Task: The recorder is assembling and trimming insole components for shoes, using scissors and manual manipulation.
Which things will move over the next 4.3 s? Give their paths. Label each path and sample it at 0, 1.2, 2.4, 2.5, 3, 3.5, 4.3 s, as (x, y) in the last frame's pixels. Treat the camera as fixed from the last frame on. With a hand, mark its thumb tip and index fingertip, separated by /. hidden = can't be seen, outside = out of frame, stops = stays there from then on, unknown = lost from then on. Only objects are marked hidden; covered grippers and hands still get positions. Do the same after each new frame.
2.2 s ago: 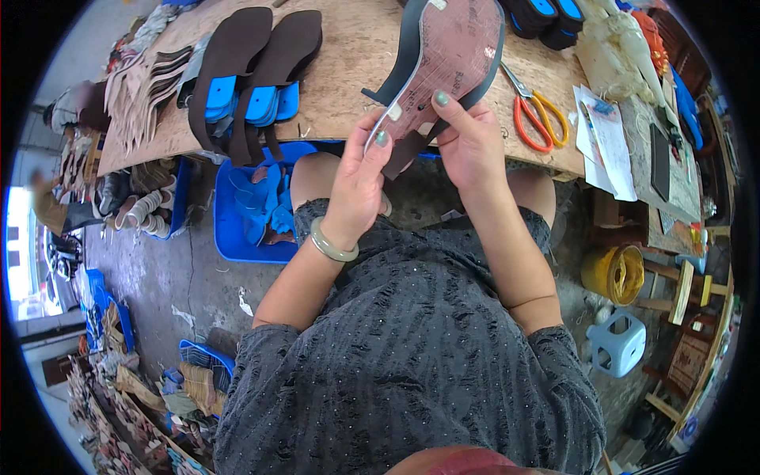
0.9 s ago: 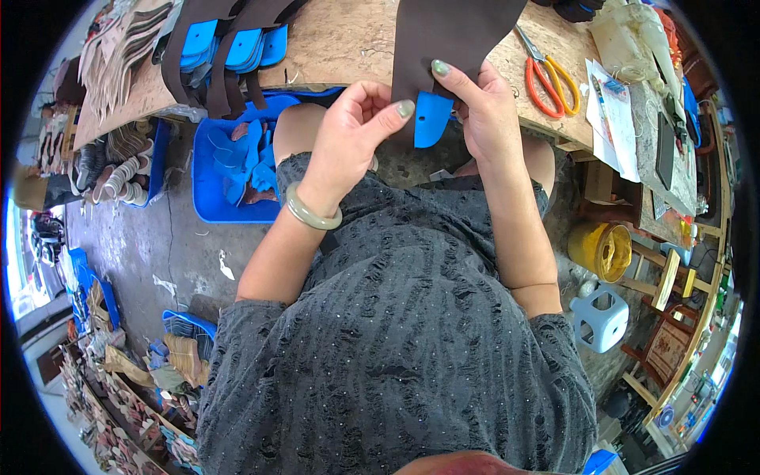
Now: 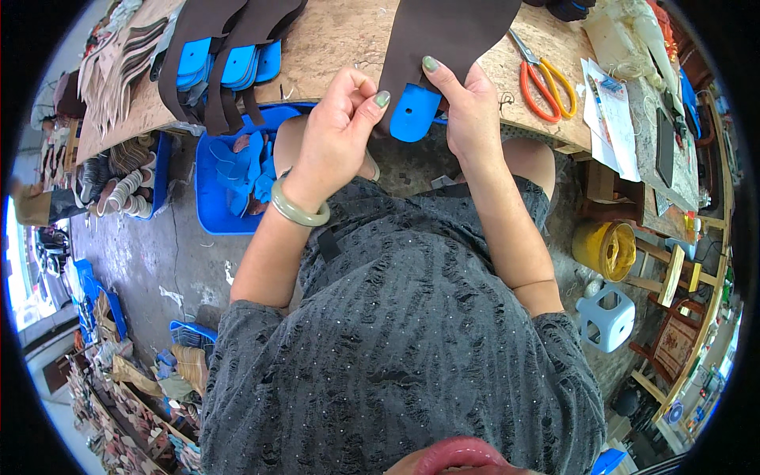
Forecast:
brown-covered insole with blue foam and pink backing: (439, 50) (501, 30) (485, 11) (480, 11) (496, 21) (441, 30) (426, 57)
left hand: (382, 99)/(371, 100) (491, 109)/(502, 80) (393, 93)/(392, 63) (422, 102)/(417, 57) (428, 168)/(423, 175) (404, 69)/(390, 60) (390, 71)/(391, 83)
right hand: (431, 60)/(432, 50) (493, 80)/(466, 41) (492, 23)/(485, 7) (488, 22)/(483, 8) (484, 21)/(486, 6) (440, 45)/(448, 32) (434, 78)/(429, 65)

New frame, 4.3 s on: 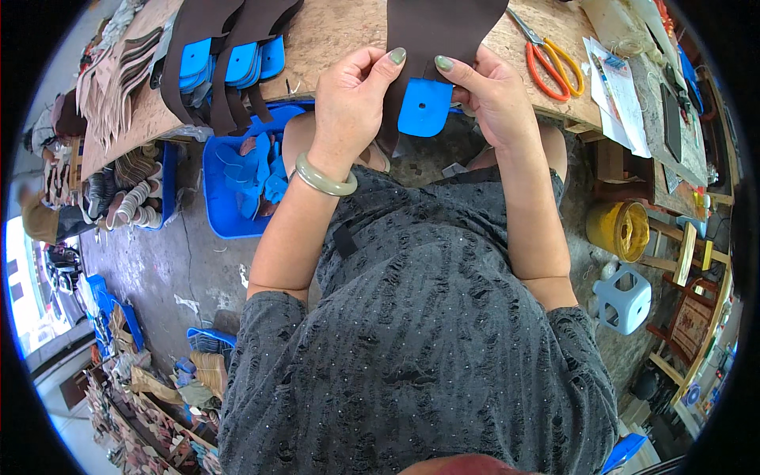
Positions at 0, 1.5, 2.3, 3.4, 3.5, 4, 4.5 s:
brown-covered insole with blue foam and pink backing: (433, 42) (416, 45) (409, 36) (366, 48) (365, 51) (396, 71) (435, 75)
left hand: (399, 57)/(400, 69) (395, 47)/(406, 58) (341, 40)/(360, 35) (399, 65)/(401, 55) (382, 63)/(390, 50) (391, 53)/(401, 47) (344, 45)/(409, 55)
right hand: (444, 61)/(437, 50) (435, 40)/(423, 46) (438, 74)/(426, 43) (415, 78)/(416, 46) (412, 101)/(399, 70) (417, 71)/(411, 69) (453, 62)/(437, 55)

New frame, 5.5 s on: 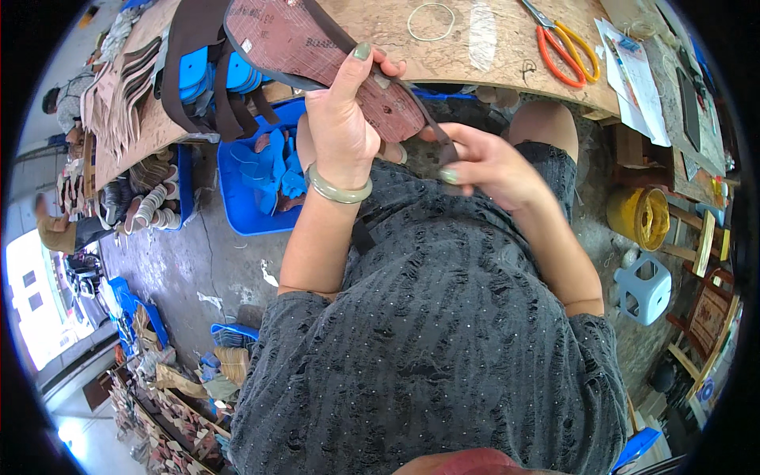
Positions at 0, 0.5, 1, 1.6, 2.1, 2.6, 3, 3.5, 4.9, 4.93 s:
brown-covered insole with blue foam and pink backing: (323, 57) (332, 61) (302, 60) (292, 64) (286, 69) (327, 66) (436, 103) (456, 105) (425, 158) (425, 156)
left hand: (369, 57)/(363, 38) (382, 75)/(372, 40) (358, 75)/(337, 31) (346, 64)/(355, 58) (349, 74)/(339, 47) (408, 81)/(393, 63) (424, 95)/(438, 70) (456, 132)/(458, 113) (475, 134)/(472, 120) (477, 132)/(474, 118)
right hand: (453, 169)/(432, 138) (432, 126)/(404, 108) (446, 69)/(420, 65) (425, 121)/(413, 107) (420, 122)/(409, 116) (429, 124)/(424, 116) (437, 105)/(438, 90) (493, 89)/(463, 68) (495, 82)/(488, 54) (496, 83)/(489, 55)

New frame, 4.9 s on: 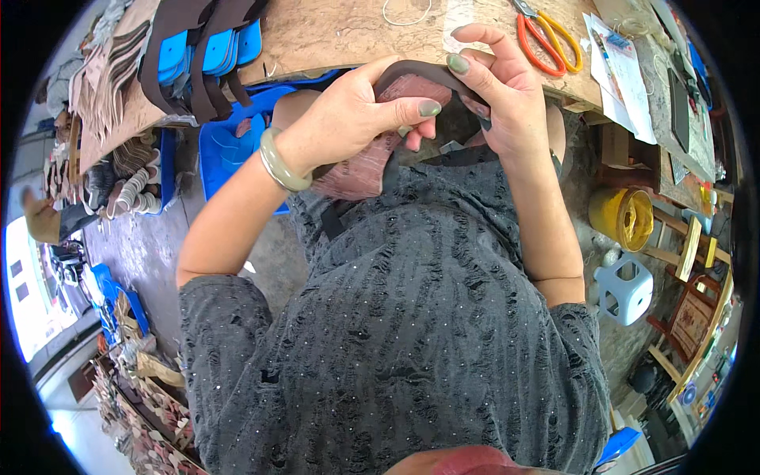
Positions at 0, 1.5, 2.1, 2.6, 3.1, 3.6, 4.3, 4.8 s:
brown-covered insole with blue foam and pink backing: (382, 137) (370, 116) (371, 122) (367, 125) (375, 125) (365, 83) (359, 109) (372, 97)
scissors with orange and yellow handles: (543, 32) (543, 32) (543, 32) (543, 32) (543, 32) (531, 29) (559, 108) (473, 185)
left hand: (436, 112)/(436, 100) (325, 43)/(377, 47) (377, 64)/(387, 60) (357, 66)/(360, 53) (366, 69)/(364, 50) (368, 45)/(360, 32) (396, 109)/(354, 95) (424, 156)/(407, 155)
right hand: (458, 63)/(453, 36) (410, 78)/(402, 69) (392, 90)/(384, 72) (401, 111)/(393, 92) (408, 88)/(401, 73) (537, 46)/(549, 23) (536, 144)/(550, 80) (473, 294)/(464, 162)

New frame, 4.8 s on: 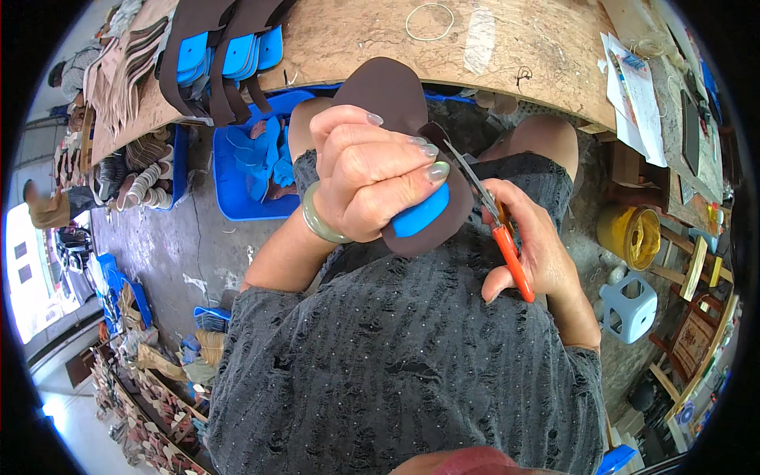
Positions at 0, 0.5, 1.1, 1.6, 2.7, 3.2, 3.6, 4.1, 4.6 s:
brown-covered insole with blue foam and pink backing: (398, 119) (414, 118) (394, 131) (389, 132) (407, 144) (403, 132) (391, 132) (369, 169) (407, 166)
scissors with orange and yellow handles: (489, 208) (497, 210) (562, 61) (565, 56) stops
left hand: (444, 178)/(432, 181) (457, 191)/(466, 191) (375, 91)/(385, 76) (362, 88)/(373, 74) (388, 87)/(407, 85) (385, 76)/(414, 71) (362, 77)/(392, 65) (300, 66)/(333, 57) (356, 52)/(409, 72)
right hand: (483, 312)/(481, 184) (481, 299)/(484, 180) (565, 72)/(572, 52) (415, 123)/(426, 110) (413, 122)/(410, 112) (433, 118)/(430, 106) (426, 123)/(430, 98) (395, 129)/(388, 117) (426, 112)/(417, 93)

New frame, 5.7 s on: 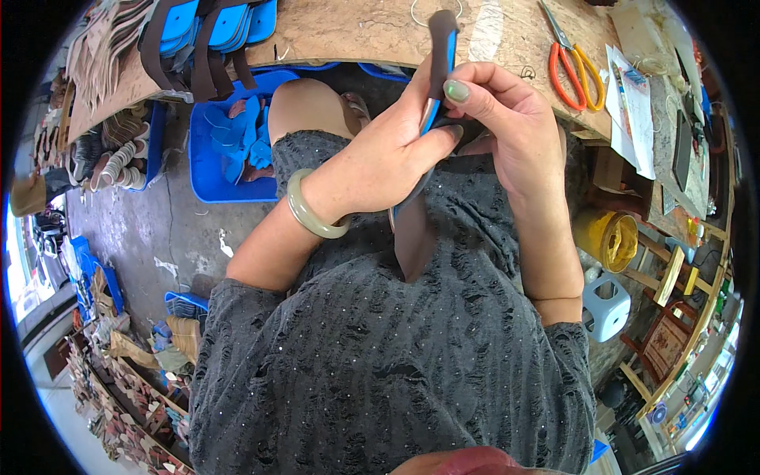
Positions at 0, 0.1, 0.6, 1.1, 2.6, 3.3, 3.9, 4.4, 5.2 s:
brown-covered insole with blue foam and pink backing: (427, 131) (436, 116) (466, 40) (467, 54) (430, 142) (413, 144) (400, 144) (416, 151) (426, 158)
left hand: (453, 132)/(460, 77) (456, 119)/(462, 45) (448, 89)/(439, 7) (445, 91)/(439, 12) (457, 116)/(462, 60) (443, 116)/(435, 55) (433, 115)/(434, 70) (444, 121)/(450, 71) (455, 133)/(460, 84)
right hand: (456, 87)/(448, 84) (469, 84)/(459, 84) (489, 68)/(501, 56) (495, 77)/(480, 53) (476, 63)/(474, 46) (441, 61)/(439, 55) (419, 79)/(417, 70) (452, 79)/(438, 58) (464, 99)/(454, 83)

